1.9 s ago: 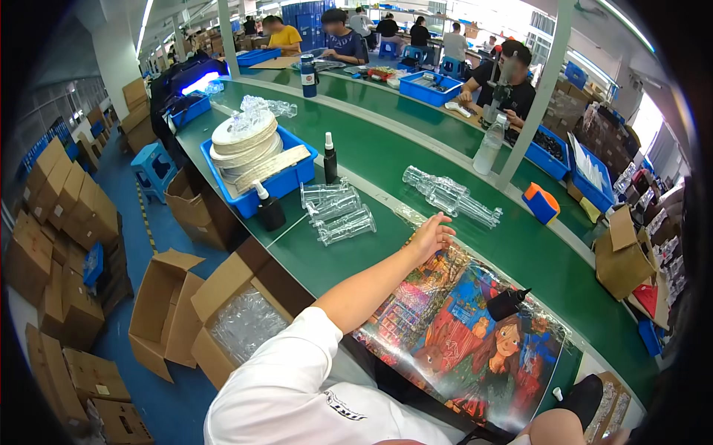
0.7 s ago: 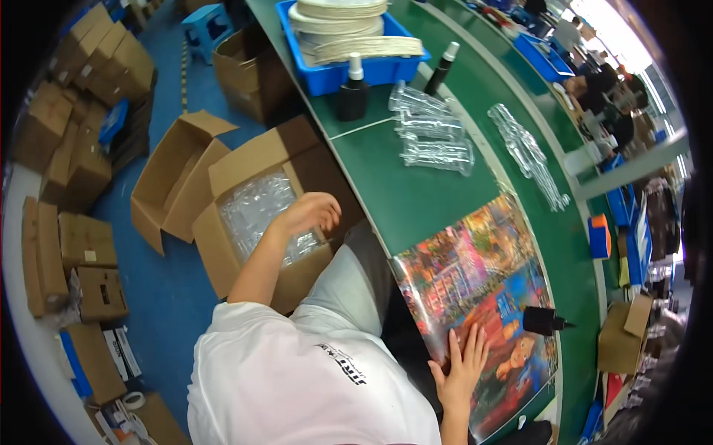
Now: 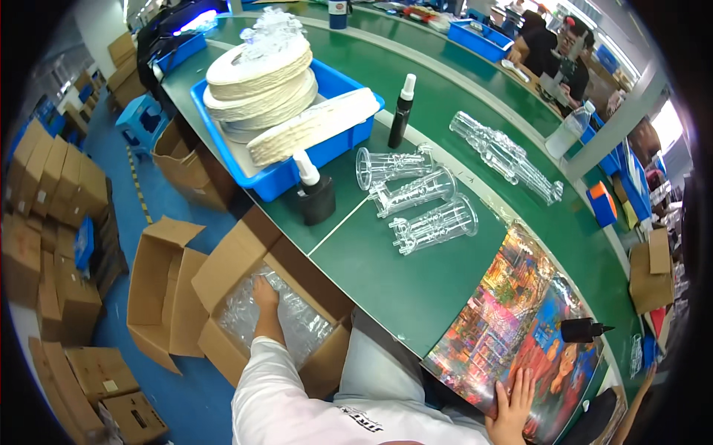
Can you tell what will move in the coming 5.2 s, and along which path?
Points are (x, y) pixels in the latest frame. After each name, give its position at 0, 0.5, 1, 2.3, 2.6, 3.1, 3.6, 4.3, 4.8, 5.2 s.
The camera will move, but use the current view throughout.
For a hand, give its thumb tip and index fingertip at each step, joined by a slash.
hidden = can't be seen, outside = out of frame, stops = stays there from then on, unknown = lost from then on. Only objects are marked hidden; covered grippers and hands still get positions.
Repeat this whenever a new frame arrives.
clear flared plastic tube part: hidden hidden hidden (393, 372) (393, 375) (409, 388) (430, 273) (454, 251) stops
clear plastic bag: hidden hidden hidden (370, 367) (375, 371) (391, 394) (277, 317) hidden hidden hidden
left hand: (275, 291)/(262, 278) (294, 302)/(272, 286) (295, 317)/(279, 315) (377, 366)/(365, 330) (361, 361)/(361, 322) outside/(324, 365) (210, 307)/(225, 309) (300, 356)/(293, 344) (303, 362)/(289, 351) (303, 360)/(288, 349)
right hand: (492, 413)/(501, 383) (492, 415)/(499, 387) (487, 411)/(498, 382) (425, 391)/(432, 381) (433, 386)/(426, 382) (434, 369)/(431, 361) (460, 270)/(461, 274) (501, 315)/(511, 291) (499, 340)/(508, 319) (500, 346)/(510, 327)

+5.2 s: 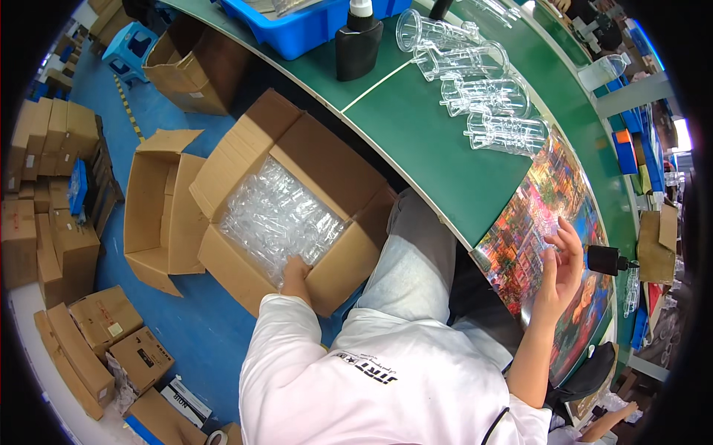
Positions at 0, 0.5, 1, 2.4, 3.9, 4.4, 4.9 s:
clear flared plastic tube part: hidden hidden (374, 251) (510, 275) (518, 189) stops
clear plastic bag: hidden hidden (378, 256) (528, 303) (397, 276) (550, 376) (451, 412)
left hand: (310, 268)/(294, 256) (302, 252)/(289, 241) (354, 265)/(357, 241) (492, 351)/(507, 337) (302, 159)/(324, 212) (553, 378)/(547, 354) (559, 308)/(561, 274)
right hand: (549, 251)/(560, 230) (544, 251)/(552, 232) (451, 301)/(445, 290) (523, 307)/(517, 288) (541, 204)/(549, 183) (531, 371)/(551, 338) (438, 392)/(447, 391)

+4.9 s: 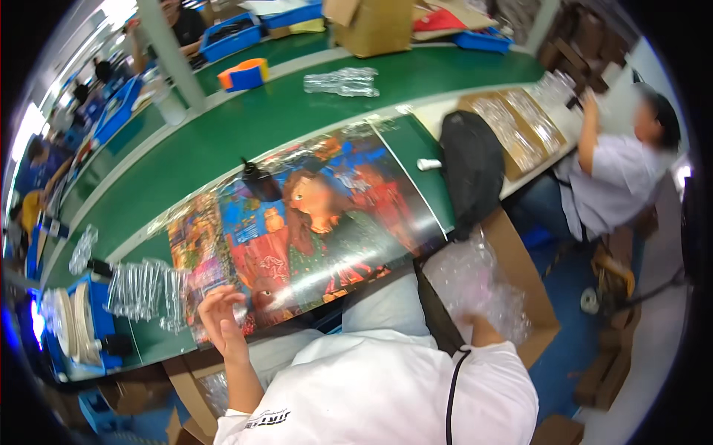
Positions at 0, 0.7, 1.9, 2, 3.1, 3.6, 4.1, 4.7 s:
black glue bottle with nozzle: (262, 182) (262, 182) (274, 171) (276, 170) (306, 177) (307, 178) stops
clear flared plastic tube part: (175, 299) (175, 299) (174, 293) (175, 288) (225, 212) stops
clear plastic bag: (490, 303) (452, 287) hidden hidden hidden hidden hidden hidden
left hand: (222, 325)/(218, 296) (251, 226)/(225, 193) (186, 308)/(162, 293) (187, 303)/(163, 288) (238, 215)/(216, 195) stops
right hand: (460, 313)/(465, 303) (440, 284)/(431, 289) (281, 160)/(269, 175) (282, 159)/(270, 174) (291, 181)/(298, 148) (291, 185)/(297, 153) (289, 190)/(300, 154) (290, 192)/(295, 161)

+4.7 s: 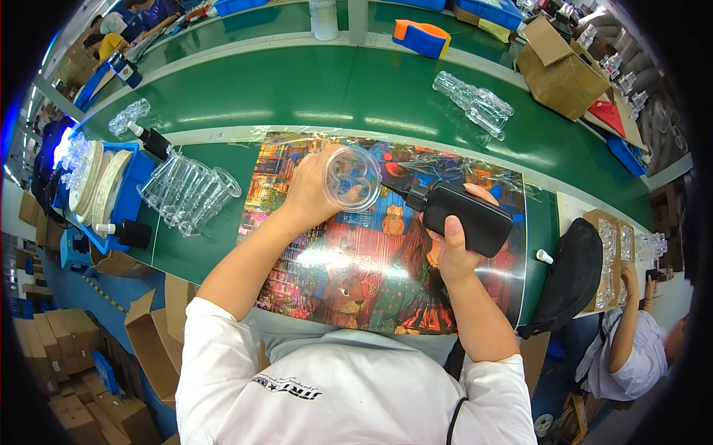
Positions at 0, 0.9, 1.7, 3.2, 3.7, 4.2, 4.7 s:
clear flared plastic tube part: (350, 179) (352, 175) (355, 173) (357, 171) (356, 169) (359, 168) (363, 163)
right hand: (445, 219)/(464, 187) (445, 214)/(471, 185) (449, 210)/(470, 181) stops

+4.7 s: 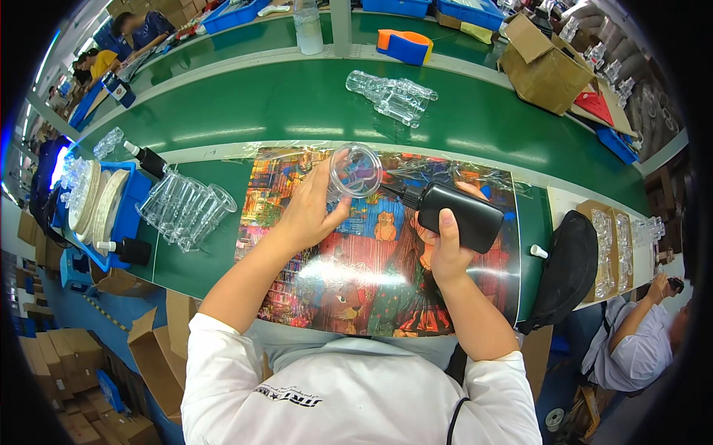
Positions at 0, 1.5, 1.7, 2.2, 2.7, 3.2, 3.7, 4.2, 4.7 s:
black glue bottle with nozzle: (456, 216) (448, 228) stops
right hand: (441, 211)/(462, 183) (423, 231)/(455, 199) stops

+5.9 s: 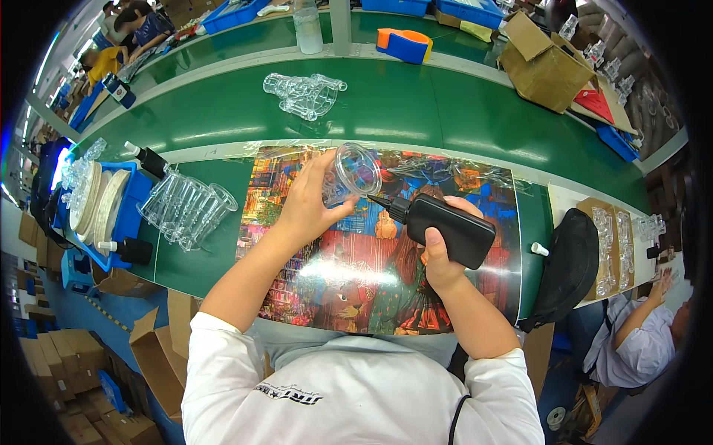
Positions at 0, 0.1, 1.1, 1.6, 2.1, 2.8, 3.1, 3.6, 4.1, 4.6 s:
black glue bottle with nozzle: (447, 229) (447, 229) (444, 231) (443, 231) (444, 231) (435, 177) (427, 166) stops
clear flared plastic tube part: (351, 176) (351, 176) (357, 179) (358, 181) (358, 180) (343, 167) (333, 160) (327, 156) (379, 208) (376, 204)
clear plastic rocket-shaped body: (305, 95) (305, 95) (305, 95) (305, 95) (305, 95) (305, 95) (305, 95) (305, 95) (305, 95) (237, 103)
left hand: (352, 200)/(337, 152) (353, 200)/(339, 153) (355, 202)/(345, 156) (355, 202)/(348, 158) (354, 203)/(349, 159) (352, 191)/(330, 147) (348, 182)/(321, 141) (348, 181)/(316, 139) (376, 243)/(366, 175) (222, 89)/(211, 95)
right hand: (423, 233)/(452, 198) (423, 233)/(452, 198) (421, 235)/(448, 199) (418, 235)/(449, 198) (424, 236)/(449, 197) (430, 190)/(442, 157) (430, 194)/(420, 164) (443, 190)/(433, 178) (368, 256)/(372, 200) (372, 242)/(373, 205)

